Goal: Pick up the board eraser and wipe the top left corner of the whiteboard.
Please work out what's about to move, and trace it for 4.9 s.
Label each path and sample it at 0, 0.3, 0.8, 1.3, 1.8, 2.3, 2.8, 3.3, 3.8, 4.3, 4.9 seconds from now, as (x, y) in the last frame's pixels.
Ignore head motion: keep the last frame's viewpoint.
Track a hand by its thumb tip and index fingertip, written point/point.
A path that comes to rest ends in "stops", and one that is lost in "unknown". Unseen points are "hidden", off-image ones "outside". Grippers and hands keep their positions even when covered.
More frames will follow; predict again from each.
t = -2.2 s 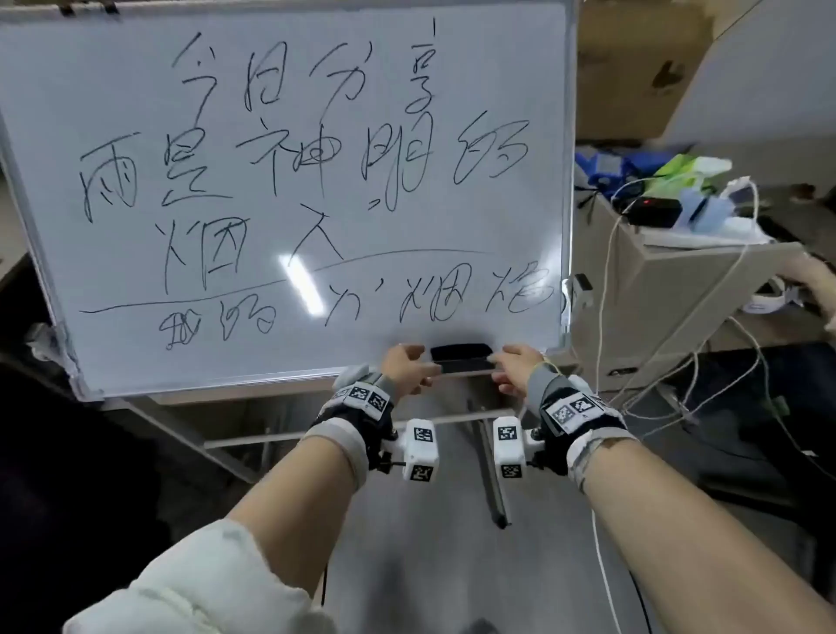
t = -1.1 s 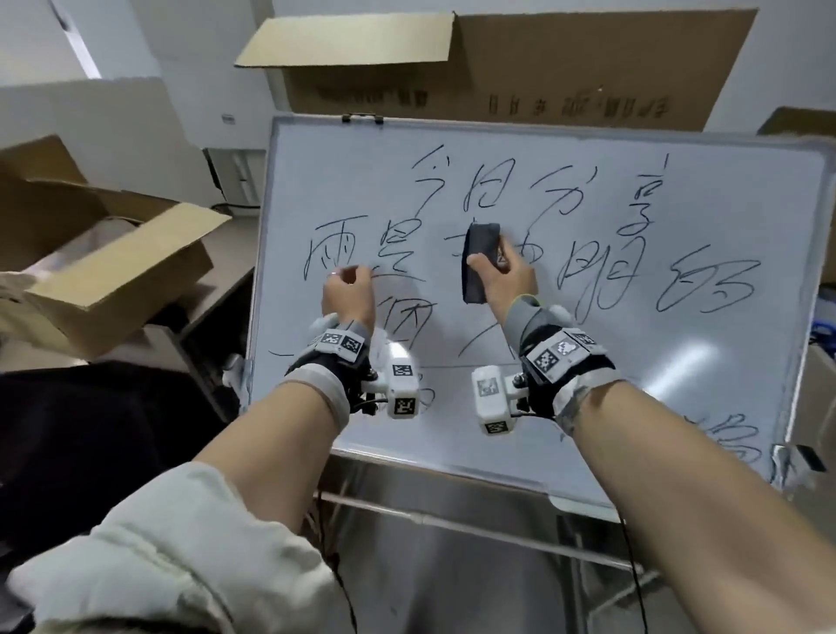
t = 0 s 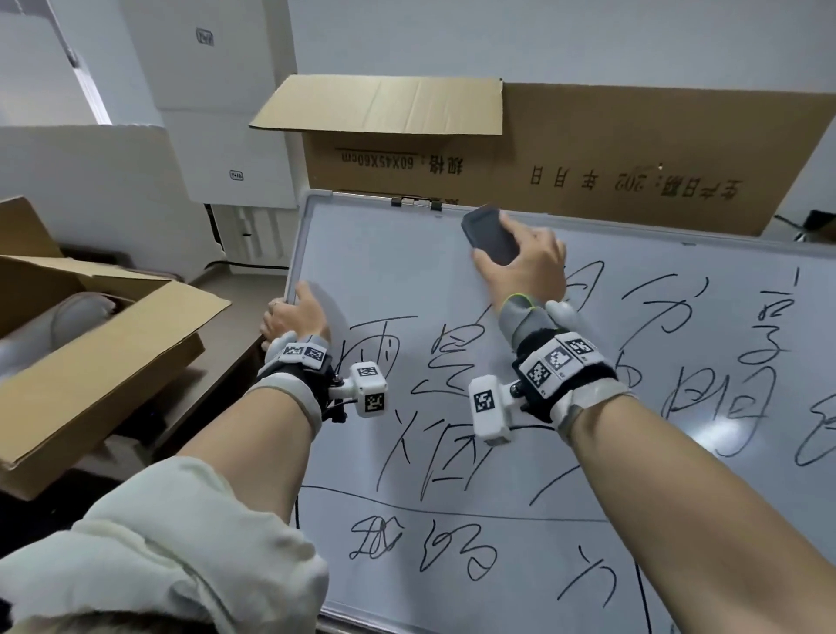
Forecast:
black board eraser: (491, 237) (411, 271) (368, 296) (381, 296) (374, 316) (287, 416) (299, 439) (324, 454) (341, 523) (375, 497) (389, 419)
left hand: (300, 285)/(286, 302) (276, 297)/(292, 330) (272, 310)/(282, 347) (270, 315)/(291, 345) (272, 320)/(293, 345) (255, 407)/(226, 456) (255, 449)/(243, 490) (248, 449)/(244, 487) (243, 452)/(251, 484) (241, 451)/(242, 493) (262, 399)/(266, 400)
right hand: (476, 253)/(503, 215) (400, 292)/(417, 250) (355, 320)/(369, 278) (369, 319)/(383, 280) (359, 342)/(378, 304) (275, 446)/(294, 407) (287, 470)/(307, 429) (309, 482)/(329, 441) (331, 561)/(351, 516) (362, 533)/(382, 493) (382, 446)/(397, 406)

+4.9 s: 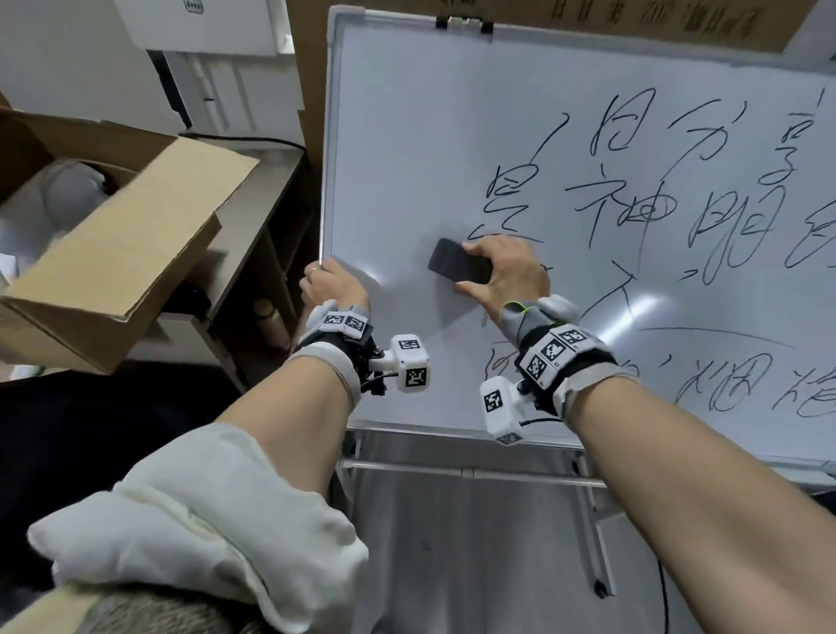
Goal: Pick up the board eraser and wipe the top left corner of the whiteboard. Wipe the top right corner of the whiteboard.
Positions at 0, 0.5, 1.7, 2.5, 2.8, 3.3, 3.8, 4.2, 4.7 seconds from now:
black board eraser: (461, 263) (485, 241) (444, 204) (478, 150) (586, 90) (559, 113) (636, 96) (615, 97) (584, 125)
left hand: (319, 261)/(316, 266) (313, 269)/(311, 280) (330, 182)/(318, 190) (352, 147)/(327, 188) (350, 150)/(334, 193) (350, 154)/(332, 189) (516, 34)/outside (559, 41)/(547, 54) (536, 46)/(567, 36)
right hand: (457, 288)/(467, 251) (475, 269)/(490, 235) (439, 230)/(451, 197) (466, 176)/(487, 148) (565, 102)/(597, 94) (538, 127)/(571, 116) (618, 95)/(654, 95) (598, 111)/(631, 100) (572, 138)/(601, 129)

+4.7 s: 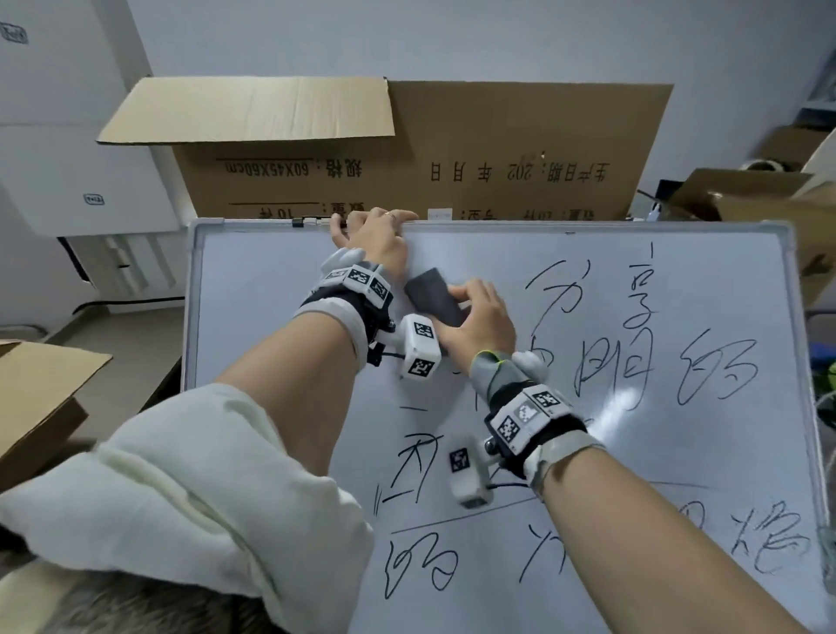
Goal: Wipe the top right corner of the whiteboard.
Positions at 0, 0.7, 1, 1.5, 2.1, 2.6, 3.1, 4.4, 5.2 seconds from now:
black board eraser: (435, 298) (557, 270) (589, 262) (565, 249) (686, 259) (682, 245) (649, 278) (786, 365) (739, 326)
left hand: (385, 229)/(415, 217) (399, 223)/(404, 229) (440, 219)/(431, 229) (426, 221)/(426, 234) (419, 217)/(410, 233) (560, 222)/(536, 232) (553, 233)/(531, 225) (574, 238)/(524, 233) (573, 237)/(526, 233)
right hand: (424, 312)/(453, 299) (538, 274)/(573, 271) (572, 265)/(604, 261) (548, 257)/(574, 246) (662, 262)/(693, 264) (664, 253)/(690, 245) (632, 289)/(659, 280) (772, 356)/(792, 379) (725, 327)/(753, 335)

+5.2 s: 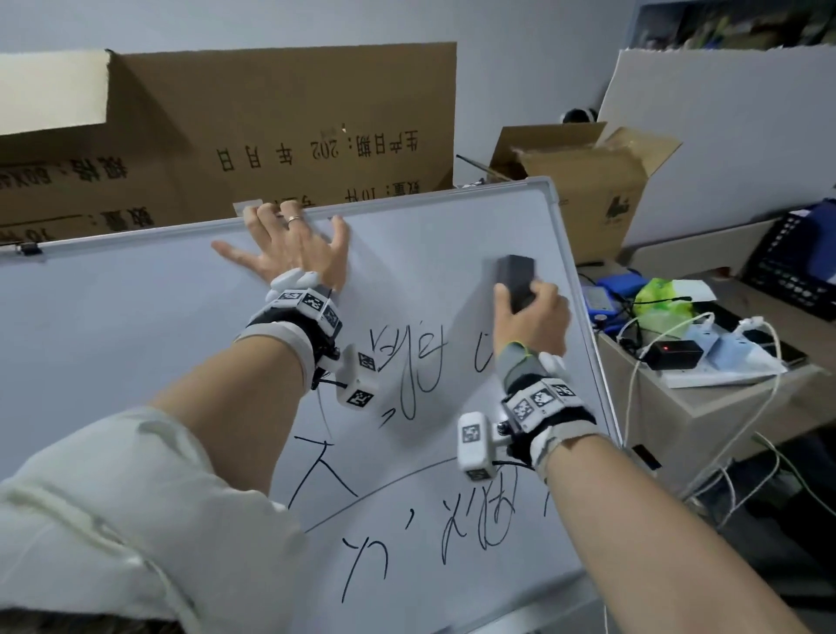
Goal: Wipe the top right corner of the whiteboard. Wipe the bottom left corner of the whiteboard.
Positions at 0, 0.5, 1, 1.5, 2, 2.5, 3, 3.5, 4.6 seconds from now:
black board eraser: (516, 284) (457, 324) (396, 307) (474, 330) (302, 324) (385, 348) (406, 365) (456, 394) (238, 353)
left hand: (336, 219)/(295, 220) (324, 227)/(289, 220) (323, 231)/(296, 212) (295, 237)/(282, 215) (233, 251)/(249, 215) (256, 268)/(250, 207) (266, 270)/(241, 213) (259, 271)/(218, 219) (150, 289)/(113, 229)
right hand: (503, 287)/(531, 290) (442, 330)/(473, 326) (376, 321)/(408, 306) (453, 332)/(487, 336) (285, 338)/(323, 325) (367, 351)/(404, 354) (388, 366)/(424, 374) (437, 394)/(468, 411) (213, 370)/(253, 353)

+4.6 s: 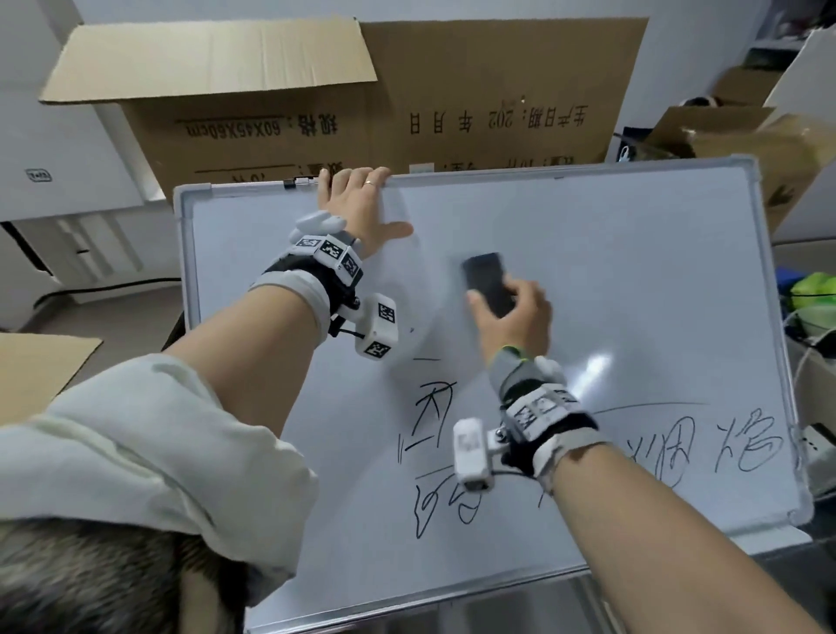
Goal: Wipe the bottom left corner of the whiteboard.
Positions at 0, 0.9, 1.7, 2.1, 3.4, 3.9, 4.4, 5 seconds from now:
black board eraser: (490, 284) (419, 337) (395, 458) (424, 419) (470, 428) (484, 449) (495, 458) (489, 349)
left hand: (411, 224)/(386, 171) (311, 317)/(275, 309) (328, 479)/(266, 490) (319, 489)/(270, 491) (357, 466)/(298, 454) (395, 444)/(322, 429) (418, 418)/(338, 427) (433, 396)/(356, 377)
right hand: (471, 295)/(498, 285) (416, 363)/(427, 329) (402, 487)/(406, 442) (420, 450)/(433, 411) (473, 463)/(479, 422) (485, 480)/(490, 438) (498, 486)/(498, 445) (493, 373)/(494, 338)

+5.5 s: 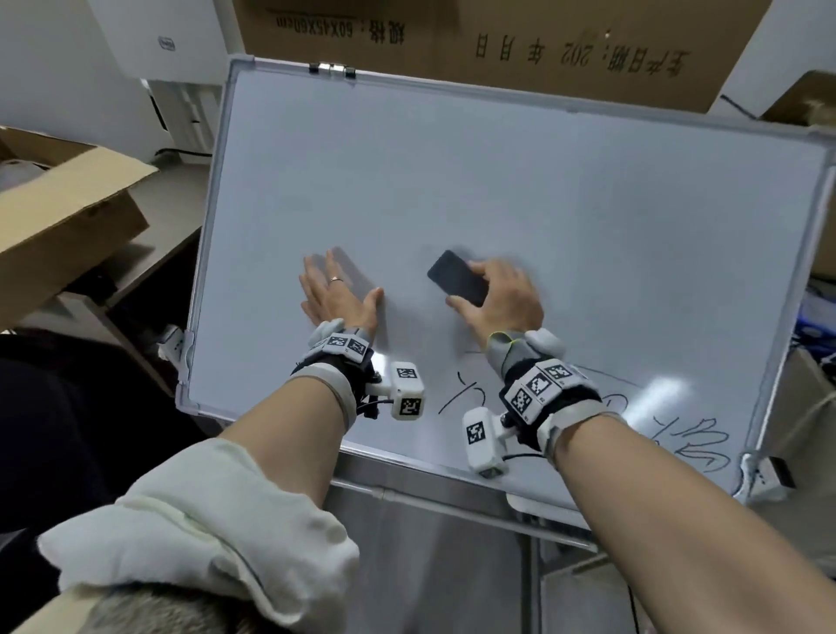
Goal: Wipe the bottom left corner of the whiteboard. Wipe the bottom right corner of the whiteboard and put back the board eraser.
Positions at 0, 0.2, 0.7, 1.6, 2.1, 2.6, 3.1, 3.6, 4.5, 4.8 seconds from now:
black board eraser: (458, 278) (488, 265) (441, 389) (479, 389) (527, 354) (520, 434) (613, 340) (565, 453) (685, 376) (658, 436)
left hand: (376, 289)/(327, 254) (374, 289)/(335, 259) (379, 295)/(335, 268) (394, 348)/(350, 323) (425, 347)/(350, 323) (442, 357)/(401, 328) (478, 376)/(423, 345) (487, 378)/(450, 350) (559, 376)/(488, 333) (554, 377)/(496, 339)
right hand: (449, 302)/(470, 273) (477, 289)/(500, 263) (431, 413)/(451, 386) (478, 414)/(483, 376) (523, 377)/(535, 340) (515, 460)/(524, 424) (606, 366)/(624, 331) (563, 475)/(561, 432) (685, 399)/(692, 359) (658, 461)/(654, 427)

